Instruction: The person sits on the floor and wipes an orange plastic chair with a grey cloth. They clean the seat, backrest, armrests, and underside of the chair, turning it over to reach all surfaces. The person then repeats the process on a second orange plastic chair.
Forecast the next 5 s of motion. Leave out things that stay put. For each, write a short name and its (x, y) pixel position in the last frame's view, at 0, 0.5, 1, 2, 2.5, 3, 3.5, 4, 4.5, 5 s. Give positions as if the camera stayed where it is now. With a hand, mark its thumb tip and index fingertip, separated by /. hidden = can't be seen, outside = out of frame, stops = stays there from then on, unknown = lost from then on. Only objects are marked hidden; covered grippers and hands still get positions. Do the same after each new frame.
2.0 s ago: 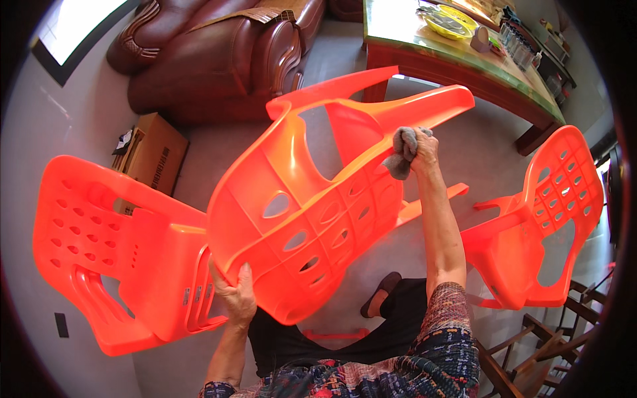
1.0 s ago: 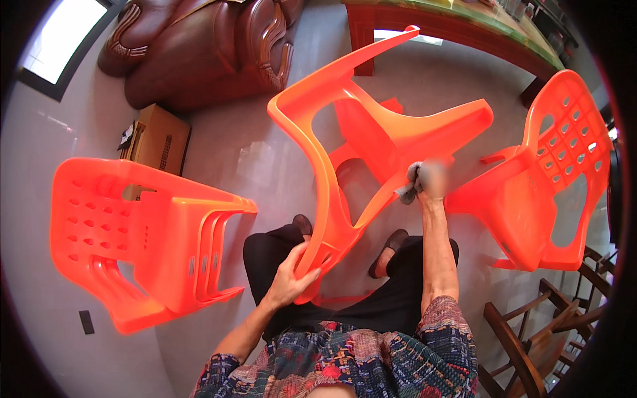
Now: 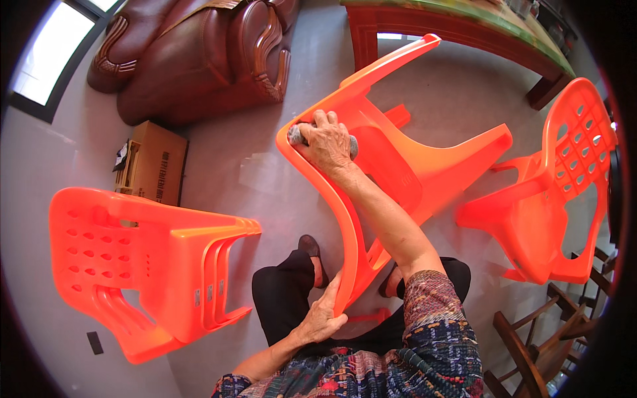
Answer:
grey cloth: (317, 139) (358, 109) (396, 141) (408, 199) (282, 165) (310, 180) (353, 256) (323, 164) (355, 70) (382, 72)
orange plastic armchair: (378, 174) (375, 168) (376, 163) (372, 177) (365, 193) (373, 206) (369, 204) (360, 192) (356, 166) (360, 149)
left hand: (342, 315)/(340, 268) (341, 314)/(340, 268) (337, 316)/(335, 270) (350, 314)/(346, 264) (354, 316)/(351, 265) (360, 313)/(350, 260) (369, 314)/(359, 271) (356, 309)/(350, 268) (322, 247)/(333, 204) (177, 205)/(213, 163)
right hand: (299, 142)/(303, 133) (344, 107)/(349, 99) (396, 149)/(395, 131) (405, 214)/(402, 195) (302, 176)/(284, 161) (332, 197)/(312, 181) (356, 268)/(362, 247) (329, 170)/(332, 161) (367, 66)/(366, 62) (374, 73)/(381, 66)

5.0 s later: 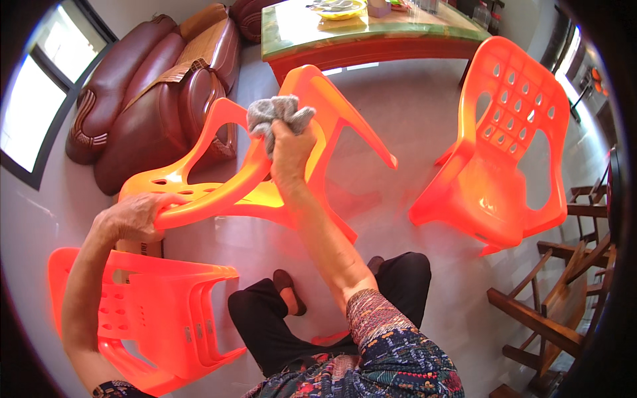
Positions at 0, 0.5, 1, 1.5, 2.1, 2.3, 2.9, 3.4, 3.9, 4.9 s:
grey cloth: (278, 116) (244, 196) (342, 199) (350, 205) (360, 223) (342, 170) (342, 149) (253, 207) (288, 242) (360, 216)
orange plastic armchair: (274, 174) (282, 176) (279, 175) (286, 170) (285, 179) (275, 186) (269, 196) (250, 193) (261, 194) (262, 190)
left hand: (160, 231)/(181, 202) (314, 177)/(308, 116) (259, 135)/(260, 115) (270, 110)/(270, 93) (237, 126)/(238, 109) (223, 149)/(227, 129) (215, 204)/(214, 185) (240, 203)/(216, 160) (214, 204)/(214, 182) (162, 223)/(159, 217)
right hand: (273, 119)/(276, 113) (230, 183)/(239, 179) (330, 208)/(344, 188) (345, 231)/(349, 214) (348, 235)/(350, 227) (337, 202)/(342, 187) (338, 152)/(336, 156) (256, 235)/(256, 206) (306, 256)/(305, 234) (354, 210)/(355, 214)

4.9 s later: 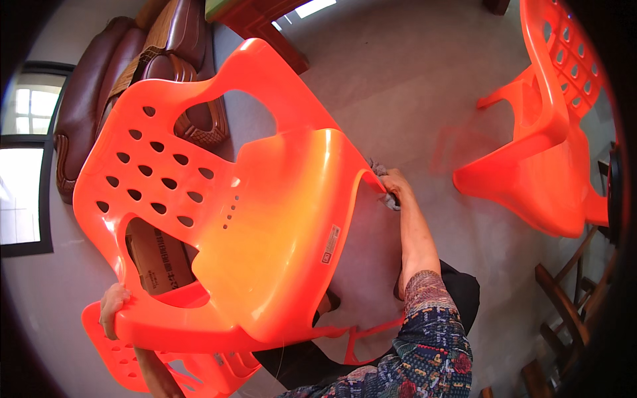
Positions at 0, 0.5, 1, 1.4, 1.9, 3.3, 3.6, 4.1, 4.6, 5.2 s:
grey cloth: (384, 185) (355, 140) (360, 148) (298, 130) (383, 169) (317, 173) (273, 170) (291, 267) (294, 24) (247, 40)
orange plastic armchair: (234, 204) (235, 204) (233, 208) (216, 212) (216, 212) (178, 256) (191, 218) (188, 226) (199, 209) (178, 216)
left hand: (127, 301)/(121, 297) (130, 301)/(124, 298) (131, 301)/(126, 299) (138, 303)/(132, 300) (143, 308)/(139, 305) (205, 346)/(203, 344) (232, 339)/(231, 337) (240, 346)/(224, 329) (231, 333)/(216, 310) (200, 335)/(199, 305)
right hand: (375, 180)/(378, 182) (357, 149)/(349, 148) (360, 155)/(357, 156) (304, 119)/(299, 118) (372, 162)/(374, 166) (319, 185)/(315, 166) (277, 193)/(269, 171) (307, 276)/(290, 270) (294, 52)/(313, 32) (244, 69)/(265, 40)

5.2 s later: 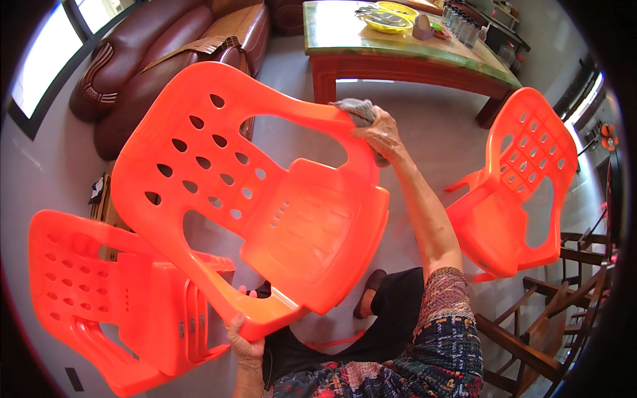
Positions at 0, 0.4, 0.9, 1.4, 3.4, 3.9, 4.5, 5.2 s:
grey cloth: (358, 113) (422, 33) hidden hidden hidden (584, 279) (565, 275) (483, 234)
orange plastic armchair: (269, 204) (255, 193) (376, 100) (598, 233) (565, 232) (546, 219) (530, 221) (446, 168)
left hand: (240, 314)/(230, 291) (151, 338)/(166, 292) unknown
right hand: (354, 131)/(363, 117) (403, 61)/(427, 54) unknown

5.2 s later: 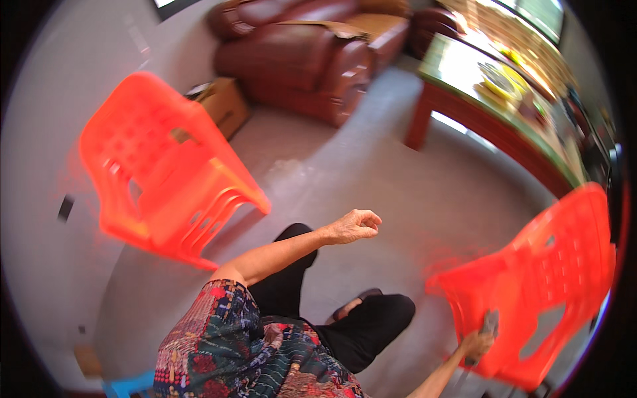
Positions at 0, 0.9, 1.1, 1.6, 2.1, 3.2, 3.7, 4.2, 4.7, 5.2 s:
grey cloth: (488, 328) (372, 170) (290, 126) (240, 118) (239, 117) (254, 77) (305, 94) (399, 141) (511, 226) (491, 236)
orange plastic armchair: (164, 174) (164, 174) (158, 157) (168, 169) (164, 170) (174, 187) (195, 170) (233, 143) (323, 177) (323, 188)
left hand: (377, 233)/(381, 224) (129, 223)/(122, 230) (139, 220)/(140, 221) (142, 225)/(143, 223) (138, 223)/(140, 219) (72, 202)/(79, 200) unknown
right hand: (484, 332)/(491, 333) (372, 168)/(371, 168) (287, 122)/(289, 124) (236, 130)/(246, 122) (238, 127)/(243, 125) (237, 69)/(243, 66) unknown

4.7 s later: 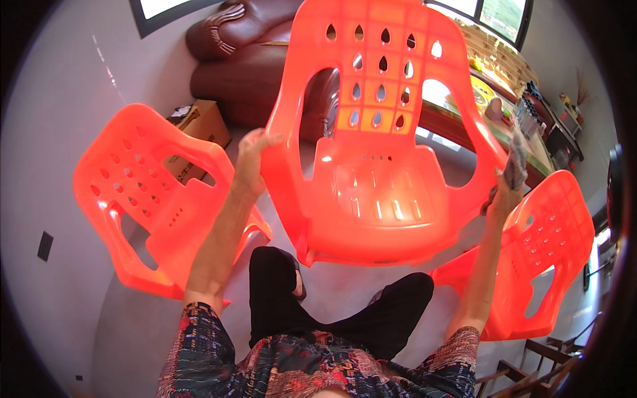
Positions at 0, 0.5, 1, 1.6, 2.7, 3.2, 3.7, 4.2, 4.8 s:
grey cloth: (514, 166) (497, 183) (491, 190) (479, 189) (349, 227) (396, 188) (329, 196) (400, 209) (362, 187)
orange plastic armchair: (376, 154) (376, 169) (375, 172) (370, 175) (377, 171) (372, 172) (369, 171) (373, 172) (375, 169)
left hand: (277, 139)/(281, 136) (296, 160)/(296, 154) (297, 175)/(295, 168) (271, 285)/(245, 278) (265, 244)/(256, 226) (303, 185)/(284, 155) (302, 182)/(290, 152) (301, 177)/(289, 147) (302, 179)/(287, 152)
right hand: (500, 170)/(512, 160) (485, 186)/(495, 181) (480, 193)/(487, 193) (467, 192)/(481, 190) (340, 240)/(353, 222) (384, 192)/(398, 181) (324, 211)/(332, 189) (391, 225)/(398, 203) (348, 196)/(360, 178)

